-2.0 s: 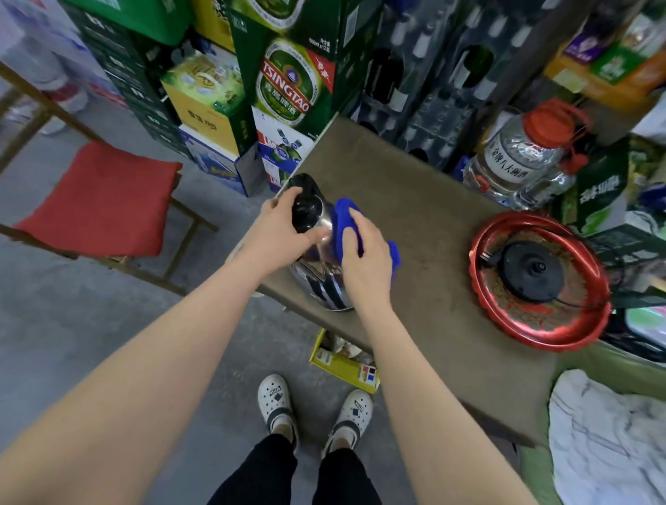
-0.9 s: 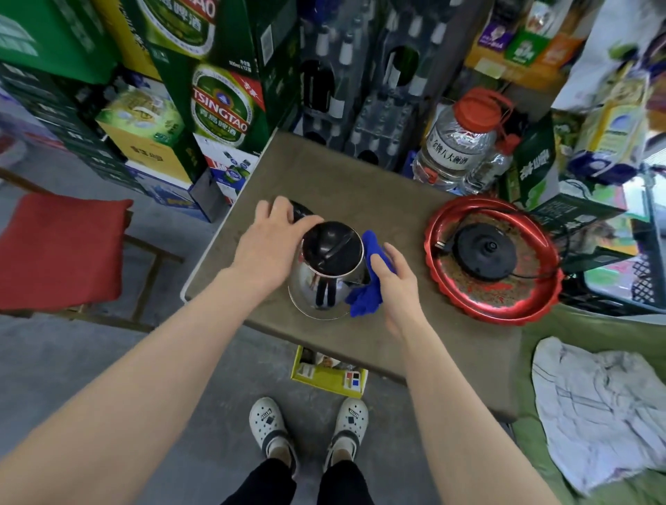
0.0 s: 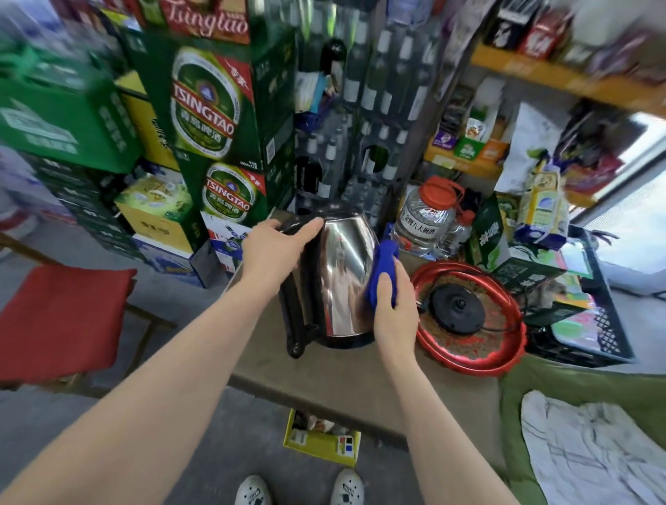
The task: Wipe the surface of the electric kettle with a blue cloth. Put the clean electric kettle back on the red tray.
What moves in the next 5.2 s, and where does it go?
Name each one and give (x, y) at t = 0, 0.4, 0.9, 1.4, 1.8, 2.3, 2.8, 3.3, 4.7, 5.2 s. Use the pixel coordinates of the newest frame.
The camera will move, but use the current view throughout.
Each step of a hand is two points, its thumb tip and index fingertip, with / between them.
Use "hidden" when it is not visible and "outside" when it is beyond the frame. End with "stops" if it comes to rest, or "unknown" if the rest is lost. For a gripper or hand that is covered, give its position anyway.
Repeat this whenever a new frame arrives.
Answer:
stainless steel electric kettle: (335, 277) (353, 265) (345, 261) (354, 301) (401, 309) (488, 292) (492, 290) (490, 290) (483, 290) (477, 285)
blue cloth: (382, 269) (378, 207) (377, 219) (372, 364) (380, 392) stops
left hand: (320, 218)/(300, 239) (355, 182)/(326, 218) (341, 187)/(311, 216) (338, 266)/(315, 277) (394, 308)/(380, 291) (492, 293)/(488, 272) (486, 275)/(489, 257) (477, 279)/(472, 261) (461, 272)/(460, 254) (439, 271)/(446, 252)
right hand: (385, 276)/(392, 259) (374, 221)/(382, 196) (368, 233)/(385, 200) (402, 341)/(397, 338) (449, 306)/(438, 302) (545, 290)/(534, 286) (537, 290)/(528, 281) (538, 289)/(529, 274) (527, 296)/(523, 279) (517, 293)/(510, 280)

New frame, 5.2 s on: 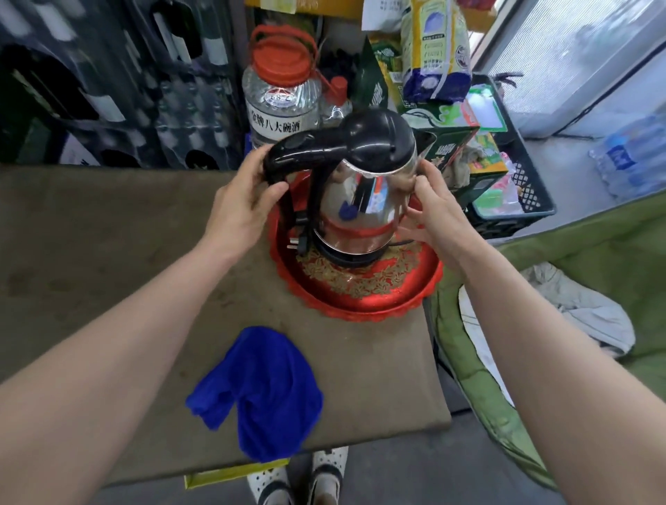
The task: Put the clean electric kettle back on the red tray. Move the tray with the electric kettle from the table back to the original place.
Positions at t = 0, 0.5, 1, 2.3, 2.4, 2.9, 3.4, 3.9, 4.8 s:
stainless steel electric kettle: (362, 187) (369, 188) (380, 191) (360, 196) (360, 196) (343, 201) (265, 236) outside hidden
round red tray: (356, 250) (356, 250) (356, 250) (356, 250) (358, 251) (348, 263) (289, 329) outside hidden
left hand: (284, 187)/(282, 147) (299, 192)/(287, 147) (306, 196)/(302, 158) (291, 251)/(258, 219) (293, 265)/(260, 243) (267, 276)/(253, 247) (147, 377)/(127, 328) outside unknown
right hand: (417, 182)/(405, 163) (430, 172)/(410, 160) (446, 168)/(423, 169) (438, 212)/(438, 203) (440, 228)/(451, 220) (421, 240)/(427, 227) (389, 273)/(393, 255) (66, 436)/(63, 393) unknown

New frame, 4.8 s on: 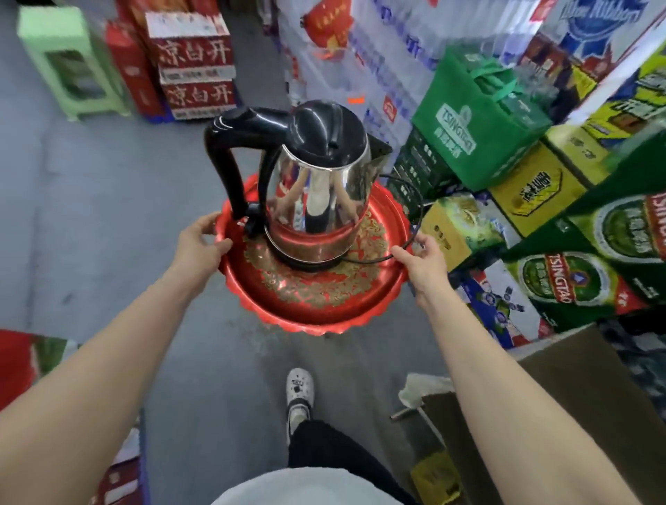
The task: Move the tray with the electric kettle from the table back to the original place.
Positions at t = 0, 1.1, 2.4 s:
stainless steel electric kettle: (315, 187) outside outside
round red tray: (314, 254) (180, 20) outside
left hand: (227, 243)/(225, 216) (123, 12)/(122, 3) outside
right hand: (387, 247)/(406, 240) (234, 29)/(244, 26) (204, 17)/(211, 17)

